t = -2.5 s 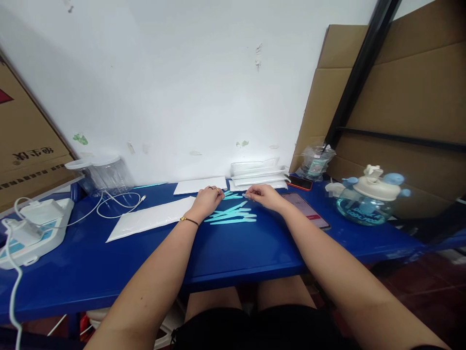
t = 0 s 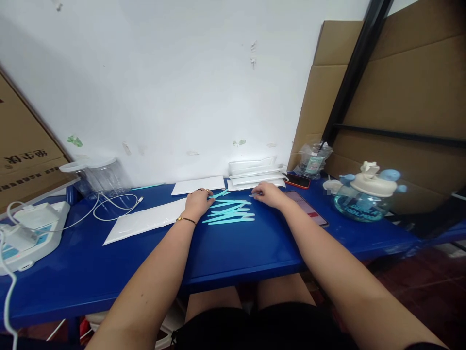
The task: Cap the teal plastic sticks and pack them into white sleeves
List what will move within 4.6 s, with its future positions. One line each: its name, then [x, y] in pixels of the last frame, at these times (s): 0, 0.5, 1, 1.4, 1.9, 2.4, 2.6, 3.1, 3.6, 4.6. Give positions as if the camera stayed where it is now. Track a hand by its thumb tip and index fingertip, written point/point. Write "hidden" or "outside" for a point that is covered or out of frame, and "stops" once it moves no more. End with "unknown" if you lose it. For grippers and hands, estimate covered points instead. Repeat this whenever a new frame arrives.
bunch of teal plastic sticks: [229, 210] [229, 210] [229, 210] [229, 210] [229, 210] [229, 210] [229, 210] [229, 210] [234, 213] [246, 210]
left hand: [213, 199]/[212, 197] [214, 195]/[213, 199] [224, 194]/[224, 197] [225, 197]/[225, 198] [214, 199]/[215, 200] [221, 193]/[221, 196] [221, 194]/[221, 197] [227, 201]/[226, 199] [229, 220]/[231, 213] [252, 202]/[249, 209]
right hand: [257, 196]/[254, 195] [254, 193]/[252, 191] [251, 179]/[249, 181] [250, 185]/[248, 187] [254, 195]/[254, 197] [245, 191]/[245, 192] [245, 192]/[244, 193] [239, 201]/[237, 196] [240, 217]/[236, 212] [230, 199]/[223, 177]

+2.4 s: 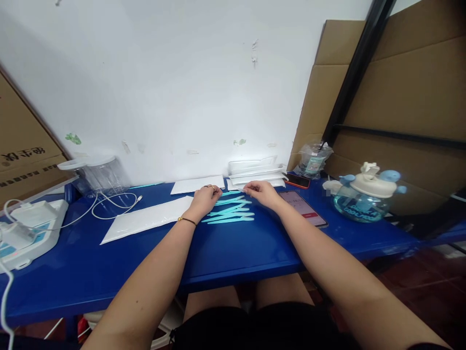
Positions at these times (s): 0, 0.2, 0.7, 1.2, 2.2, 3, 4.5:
bunch of teal plastic sticks: [229, 210] [229, 210] [229, 210] [234, 213] [244, 204] [282, 225] [235, 149]
white padded sleeve: [146, 220] [146, 220] [146, 220] [146, 220] [146, 220] [146, 220] [215, 221]
left hand: [221, 193]/[220, 196] [221, 193]/[220, 196] [227, 200]/[225, 198] [229, 219]/[230, 213] [251, 201]/[249, 209] unknown
right hand: [245, 191]/[244, 192] [245, 191]/[243, 192] [238, 201]/[237, 196] [239, 217]/[236, 211] [230, 199]/[223, 176] [268, 199]/[270, 208] [198, 169]/[205, 162]

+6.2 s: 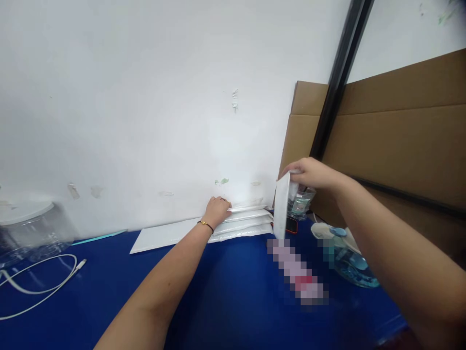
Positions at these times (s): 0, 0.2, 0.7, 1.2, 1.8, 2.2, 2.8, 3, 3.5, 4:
white padded sleeve: hidden [260, 179] [236, 209] [243, 209] stops
white padded sleeve: [169, 234] [169, 234] [169, 234] [175, 238] [203, 267] [202, 235] [203, 226] [196, 234] [123, 295] [96, 311]
bunch of teal plastic sticks: hidden hidden hidden hidden hidden hidden hidden [246, 259] [226, 270] [227, 280]
left hand: [231, 212]/[229, 208] [229, 217]/[231, 216] [217, 232]/[217, 221] [184, 252]/[182, 232] [203, 297]/[212, 252] [205, 265]/[221, 234] [223, 252]/[225, 228] [206, 270]/[213, 237] [102, 336]/[134, 281] [224, 315]/[213, 254]

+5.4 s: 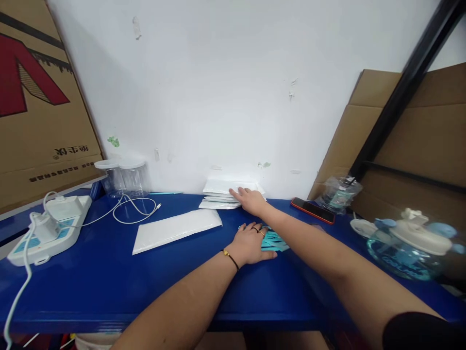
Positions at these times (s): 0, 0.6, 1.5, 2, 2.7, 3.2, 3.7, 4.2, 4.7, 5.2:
bunch of teal plastic sticks: [273, 240] [297, 262] stops
left hand: [279, 257]/[270, 229] [266, 237]/[262, 229] [263, 237]/[258, 235] [258, 230]/[254, 231] [241, 225]/[244, 219] [260, 231]/[255, 232] [244, 227]/[243, 223] [267, 240]/[262, 239] [245, 224]/[244, 227] [269, 250]/[263, 247]
right hand: [246, 202]/[231, 189] [280, 236]/[278, 235] [287, 240]/[284, 239] [282, 232]/[281, 232] [282, 231]/[281, 227] [279, 235]/[280, 235] [287, 230]/[286, 229] [291, 247]/[288, 245] [286, 229]/[285, 230] [290, 249]/[288, 248]

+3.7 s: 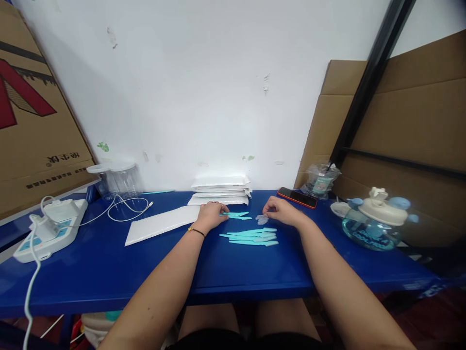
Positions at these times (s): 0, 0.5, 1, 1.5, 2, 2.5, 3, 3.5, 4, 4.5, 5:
left hand: [228, 217]/[227, 214] [245, 226]/[243, 226] [228, 214]/[228, 217] [247, 234]/[243, 233] [243, 226]/[241, 228] [239, 216]/[236, 219] [233, 218]/[231, 213] [243, 230]/[240, 231] [241, 239]/[239, 230] [241, 225]/[235, 224] [249, 243]/[246, 236]
right hand: [265, 217]/[266, 216] [269, 230]/[266, 229] [265, 216]/[265, 217] [267, 233]/[266, 232] [262, 222]/[262, 223] [258, 214]/[260, 217] [264, 218]/[265, 218] [266, 232]/[265, 231] [267, 214]/[267, 215] [261, 219]/[259, 220] [266, 212]/[266, 213]

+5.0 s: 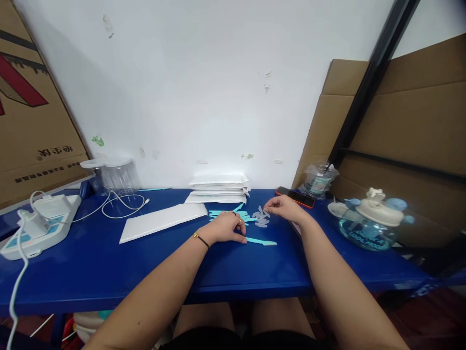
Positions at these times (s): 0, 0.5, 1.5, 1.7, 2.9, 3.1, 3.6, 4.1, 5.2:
left hand: [247, 242]/[244, 235] [237, 216]/[233, 217] [236, 209]/[236, 210] [237, 210]/[236, 210] [241, 232]/[239, 226] [233, 224]/[231, 223] [231, 220]/[230, 221] [235, 227]/[235, 229] [231, 209]/[230, 213]
right hand: [265, 211]/[265, 212] [268, 212]/[265, 210] [267, 197]/[265, 198] [267, 199]/[264, 196] [262, 228]/[262, 223] [261, 227]/[262, 224] [263, 220]/[261, 220] [261, 227]/[258, 227] [267, 214]/[267, 215]

